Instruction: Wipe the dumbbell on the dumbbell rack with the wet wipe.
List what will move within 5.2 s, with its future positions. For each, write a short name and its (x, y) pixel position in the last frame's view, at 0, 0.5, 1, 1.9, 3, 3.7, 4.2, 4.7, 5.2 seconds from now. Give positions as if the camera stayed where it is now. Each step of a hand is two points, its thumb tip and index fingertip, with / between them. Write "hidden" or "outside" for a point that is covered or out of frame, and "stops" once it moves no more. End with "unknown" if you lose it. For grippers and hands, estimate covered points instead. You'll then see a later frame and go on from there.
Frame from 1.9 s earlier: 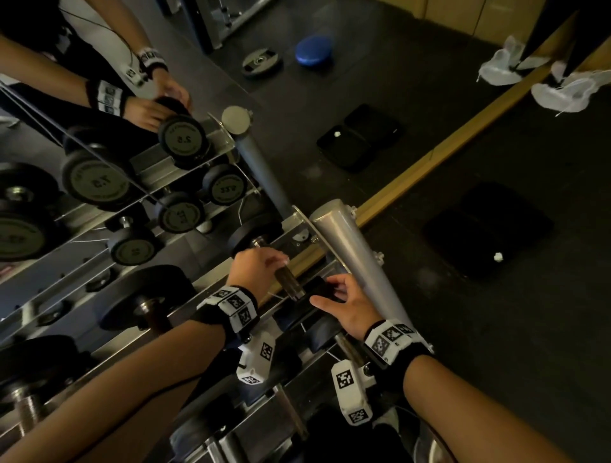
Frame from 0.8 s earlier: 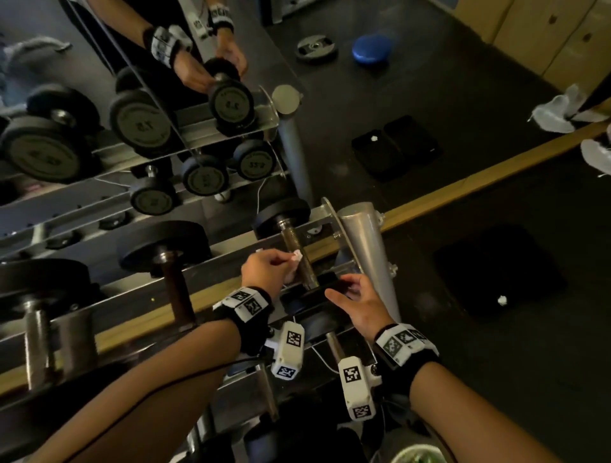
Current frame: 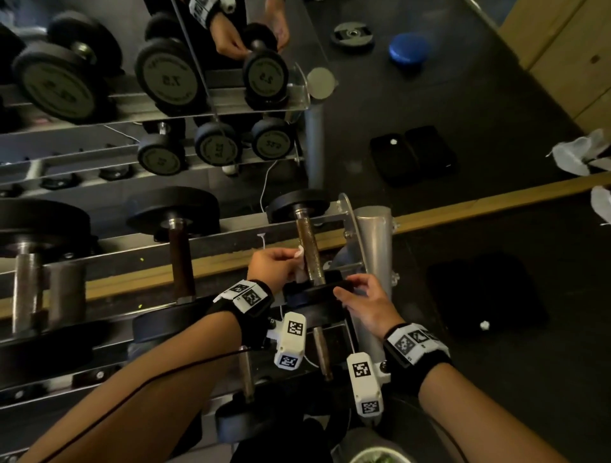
small white wet wipe: (300, 254) (296, 253) (298, 245) (297, 250) (306, 254) (300, 253) (312, 257) (303, 228) (310, 274)
left hand: (301, 262)/(304, 256) (299, 262)/(302, 257) (301, 254)/(302, 250) (302, 256)/(303, 252) (306, 261)/(308, 257) (297, 256)/(304, 253) (305, 260)/(317, 262) (303, 231)/(309, 236) (297, 279)/(312, 275)

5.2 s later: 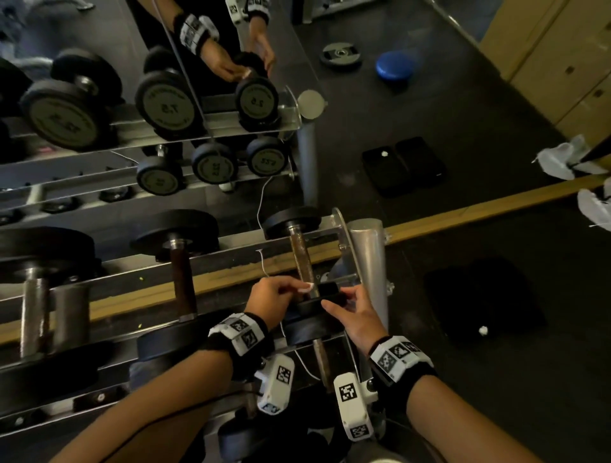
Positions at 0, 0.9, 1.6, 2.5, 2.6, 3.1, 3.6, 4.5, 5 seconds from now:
small white wet wipe: (306, 287) (314, 263) (324, 256) (314, 244) (314, 252) (313, 246) (312, 238) (318, 261) (312, 246)
left hand: (295, 293)/(308, 288) (308, 269)/(307, 263) (309, 315)/(309, 297) (309, 318)/(308, 300) stops
right hand: (322, 305)/(337, 292) (313, 265)/(313, 261) (326, 254)/(328, 250) (311, 243)/(308, 238) (310, 252)/(305, 248) (309, 243)/(305, 240) (312, 238)/(308, 232) (314, 259)/(318, 255) (309, 244)/(313, 241)

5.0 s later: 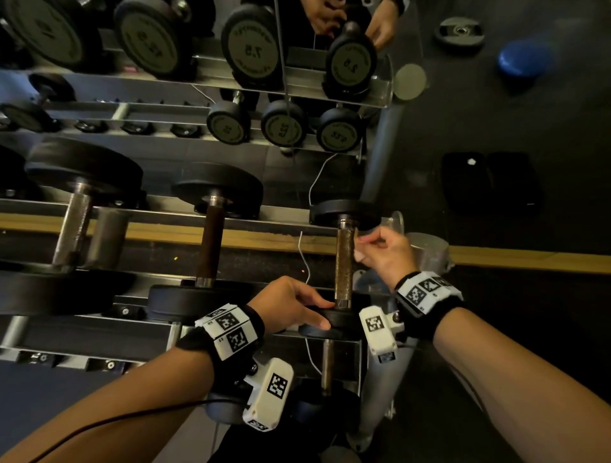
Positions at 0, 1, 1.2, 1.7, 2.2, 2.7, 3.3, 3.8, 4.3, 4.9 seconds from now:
small white wet wipe: (358, 248) (358, 256) (355, 287) (355, 292) (318, 274) (329, 277) (331, 261) (333, 239) (330, 249) (334, 268)
left hand: (327, 326)/(333, 312) (329, 327)/(334, 312) (330, 327)/(334, 311) (329, 326)/(334, 304) (312, 274)/(317, 276) (326, 284)/(331, 278) (335, 266)/(336, 265) (335, 244)/(338, 243) (330, 257)/(332, 250) (333, 286)/(333, 272)
right hand: (356, 245)/(362, 244) (353, 253)/(357, 252) (353, 301)/(352, 299) (355, 291)/(356, 286) (340, 291)/(350, 275) (353, 322)/(346, 308) stops

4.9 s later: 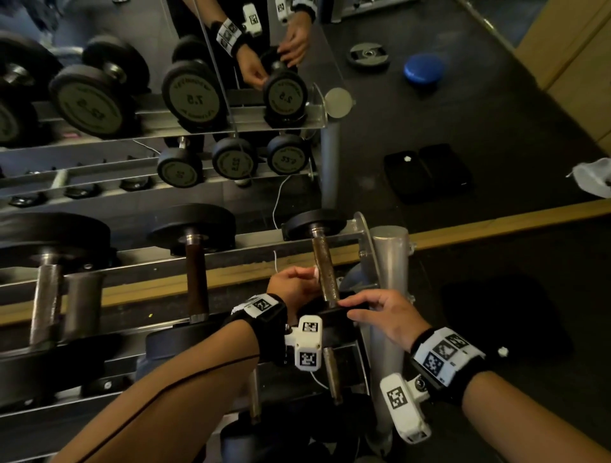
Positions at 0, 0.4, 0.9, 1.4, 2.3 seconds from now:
small white wet wipe: (316, 274) (308, 253) (316, 292) (316, 269) outside
left hand: (319, 290)/(316, 277) (310, 260)/(309, 254) (309, 301)/(314, 290) (317, 281)/(316, 275) outside
right hand: (347, 316)/(340, 304) (346, 316)/(339, 304) (347, 315)/(340, 304) (344, 315)/(337, 303) outside

